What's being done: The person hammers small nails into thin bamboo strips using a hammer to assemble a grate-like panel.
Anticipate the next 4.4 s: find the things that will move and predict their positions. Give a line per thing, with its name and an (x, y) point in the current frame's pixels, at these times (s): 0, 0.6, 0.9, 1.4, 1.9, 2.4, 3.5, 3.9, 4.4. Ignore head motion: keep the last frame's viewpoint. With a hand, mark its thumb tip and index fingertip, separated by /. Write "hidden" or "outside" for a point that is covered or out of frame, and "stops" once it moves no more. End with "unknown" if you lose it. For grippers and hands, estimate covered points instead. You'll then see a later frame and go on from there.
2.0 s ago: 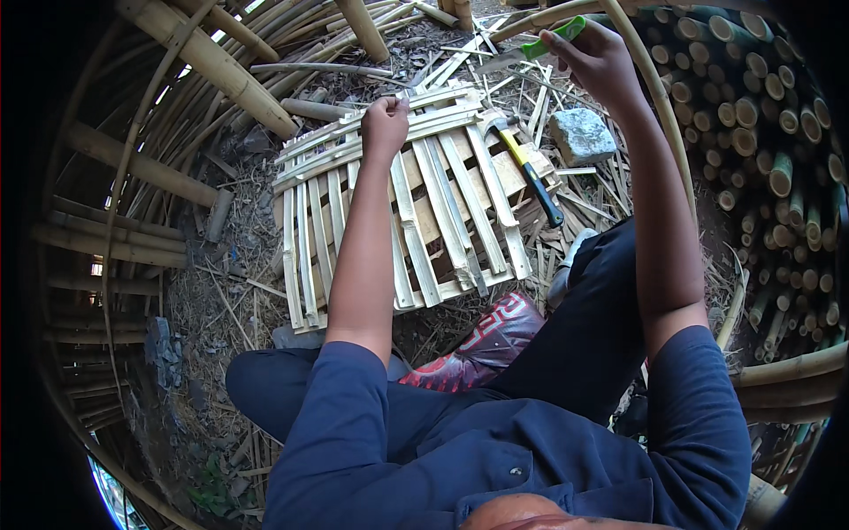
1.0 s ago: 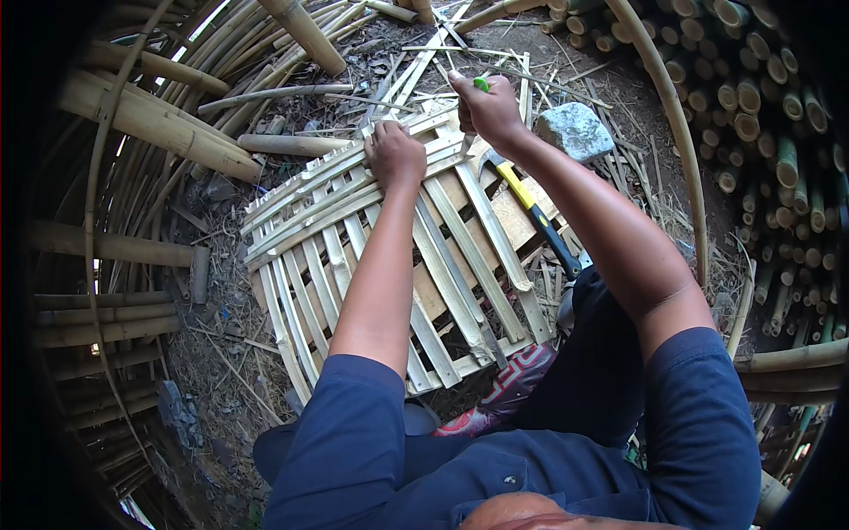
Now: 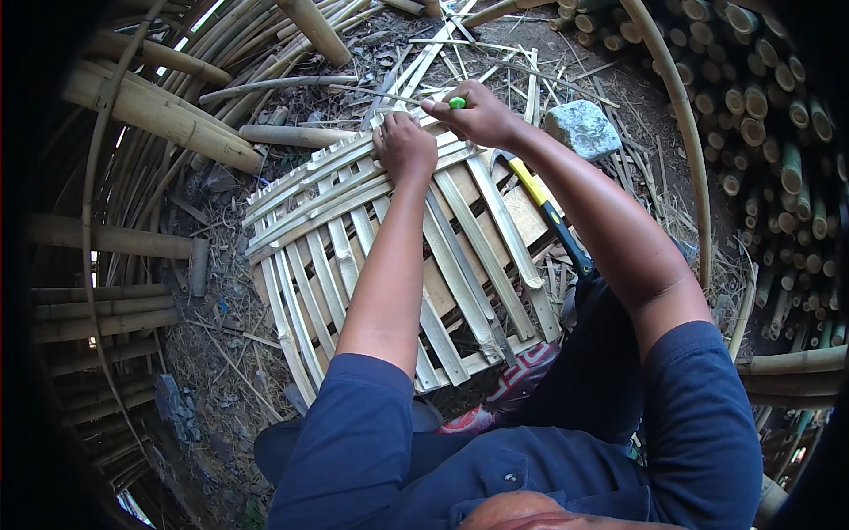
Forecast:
green-handled knife: (458, 105) (454, 107) (445, 120) (466, 100) (437, 102) (480, 133) (477, 138) stops
right hand: (420, 106)/(457, 131) (417, 108)/(454, 132) (413, 122)/(451, 135) (437, 89)/(463, 120) (410, 96)/(427, 111) (502, 112)/(493, 113) (495, 111)/(489, 110) (500, 129)/(476, 132) (487, 130)/(481, 132)

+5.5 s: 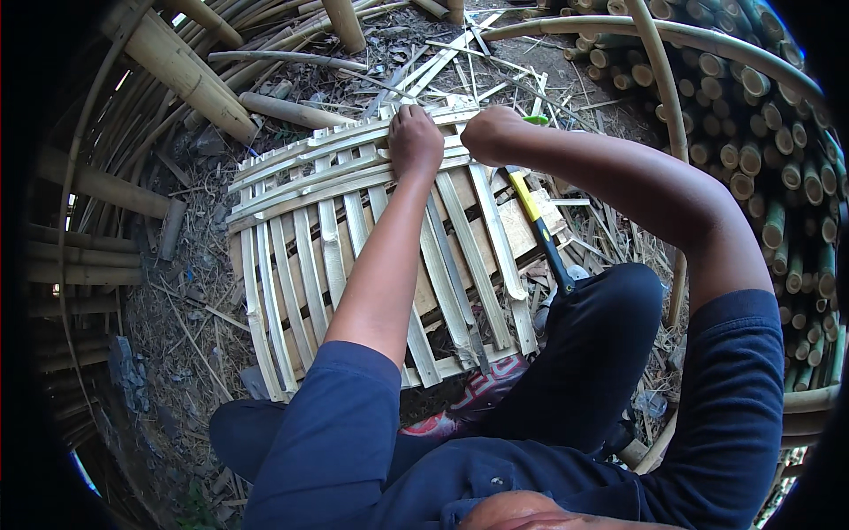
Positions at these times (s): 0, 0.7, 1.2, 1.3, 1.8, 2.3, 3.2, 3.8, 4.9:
green-handled knife: (529, 121) (518, 98) (537, 112) (540, 121) (549, 168) (525, 93) hidden hidden (536, 100)
right hand: (491, 151)/(488, 150) (493, 140)/(492, 141) (500, 148)/(496, 146) (501, 150)/(497, 147) (498, 160)/(507, 167) (489, 139)/(491, 139) (503, 155)/(495, 155) (499, 160)/(503, 164) (496, 146)/(498, 143)

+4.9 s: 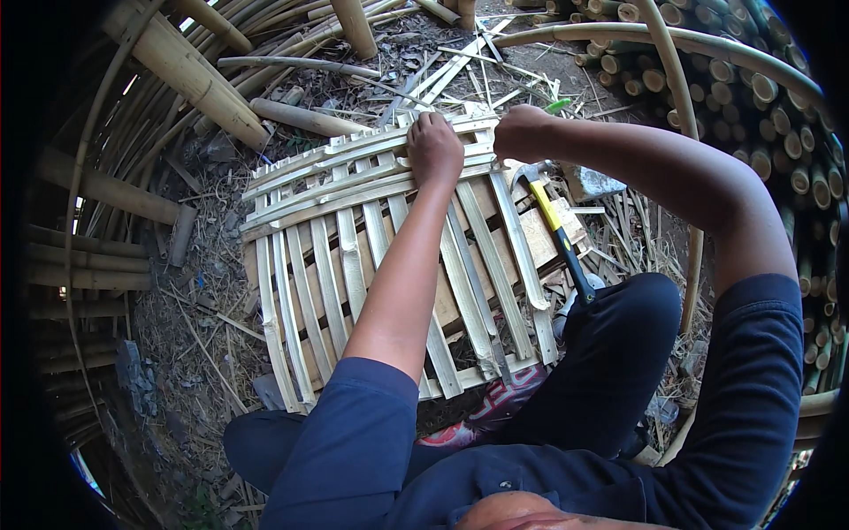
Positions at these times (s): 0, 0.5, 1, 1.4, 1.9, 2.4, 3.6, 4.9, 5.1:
green-handled knife: (552, 109) (550, 120) (518, 120) (526, 119) hidden hidden (603, 168) hidden hidden
yellow and black claw hammer: (554, 225) (554, 225) (554, 225) (554, 225) (554, 225) (554, 225) (554, 225) (595, 187) (589, 181)
left hand: (448, 123)/(440, 123) (447, 124)/(439, 123) (449, 123)/(441, 124) (450, 125)/(442, 125) (449, 124)/(441, 123) (444, 123)/(436, 123) (434, 124)/(428, 124) (484, 163)/(481, 157) (480, 161)/(479, 155)
right hand: (513, 155)/(515, 152) (516, 163)/(510, 160) (501, 177)/(493, 165) (510, 166)/(506, 163) (516, 161)/(526, 171) (513, 178)/(514, 180) (612, 155)/(613, 151) (595, 209)/(592, 208) (587, 202)/(584, 200)

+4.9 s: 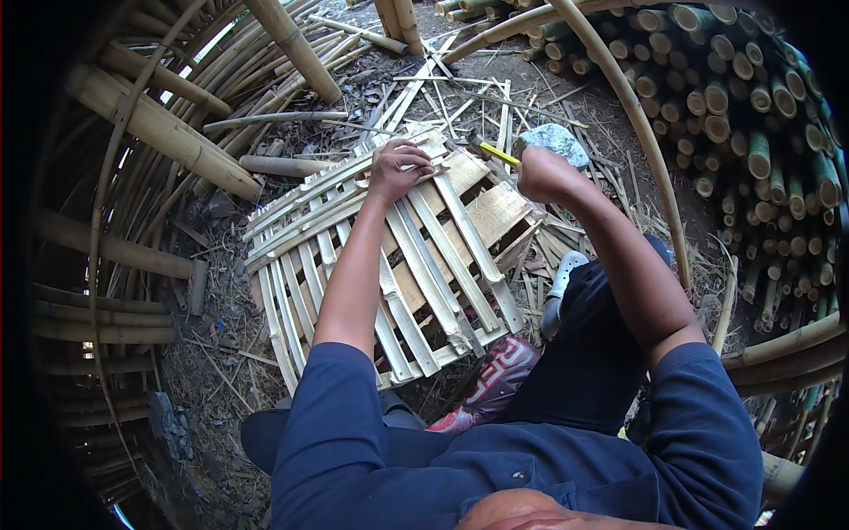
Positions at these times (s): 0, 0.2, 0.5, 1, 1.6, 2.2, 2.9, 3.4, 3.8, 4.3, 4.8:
yellow and black claw hammer: (515, 162) (505, 158) (499, 153) (501, 153) (501, 154) (481, 166) (474, 171) stops
right hand: (529, 183)/(530, 183) (518, 179)/(518, 178) (513, 176)/(511, 175) (510, 171)/(516, 174) (512, 172)/(515, 174) (477, 174)/(497, 189) (472, 180)/(488, 193) (473, 181)/(488, 190) stops

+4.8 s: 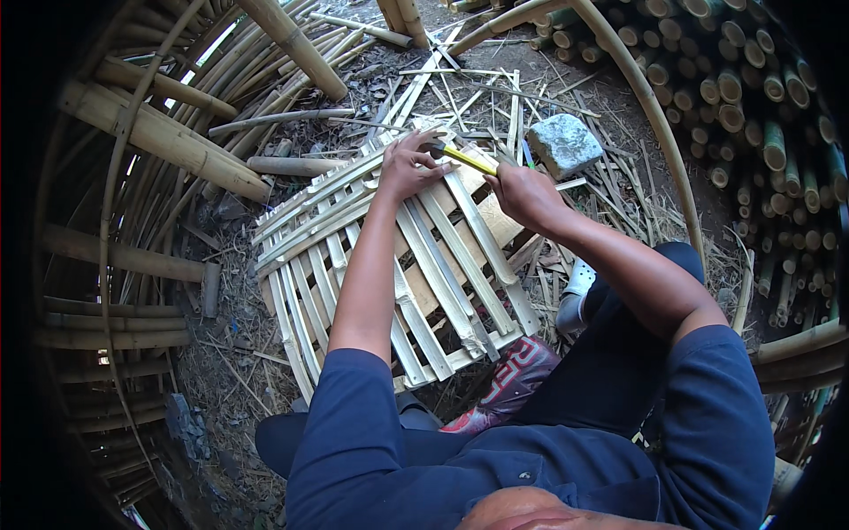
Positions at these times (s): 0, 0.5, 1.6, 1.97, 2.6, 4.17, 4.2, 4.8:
left hand: (447, 172)/(432, 173) (445, 172)/(430, 173) (445, 172)/(434, 167) (444, 172)/(435, 165) (436, 176)/(429, 155) (439, 206)/(412, 179) stops

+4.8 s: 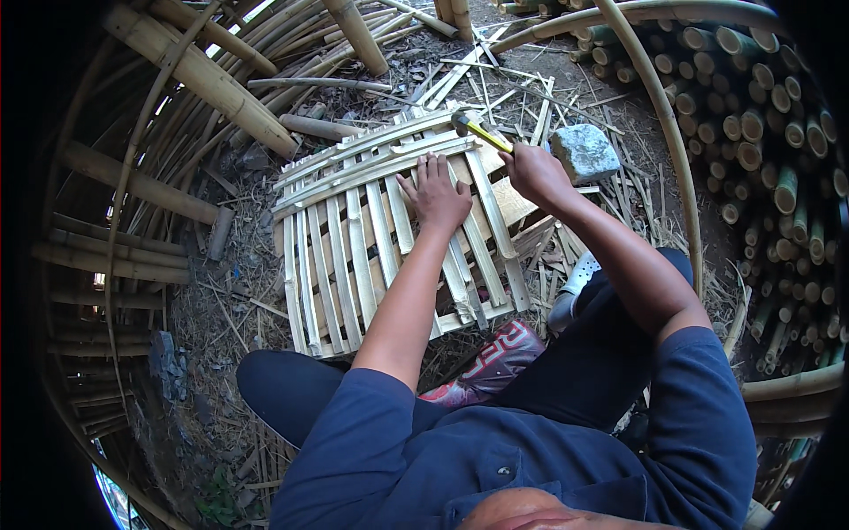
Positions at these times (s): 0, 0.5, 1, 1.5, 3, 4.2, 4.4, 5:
yellow and black claw hammer: (504, 147) (502, 148) (501, 143) (488, 140) (495, 144) (507, 134) (509, 131) (514, 130)
right hand: (502, 155)/(519, 166) (502, 155)/(517, 165) (502, 151)/(516, 163) (484, 146)/(504, 154) (490, 149)/(511, 160) (502, 141)/(519, 153) (502, 136)/(521, 149) (511, 139)/(523, 148)

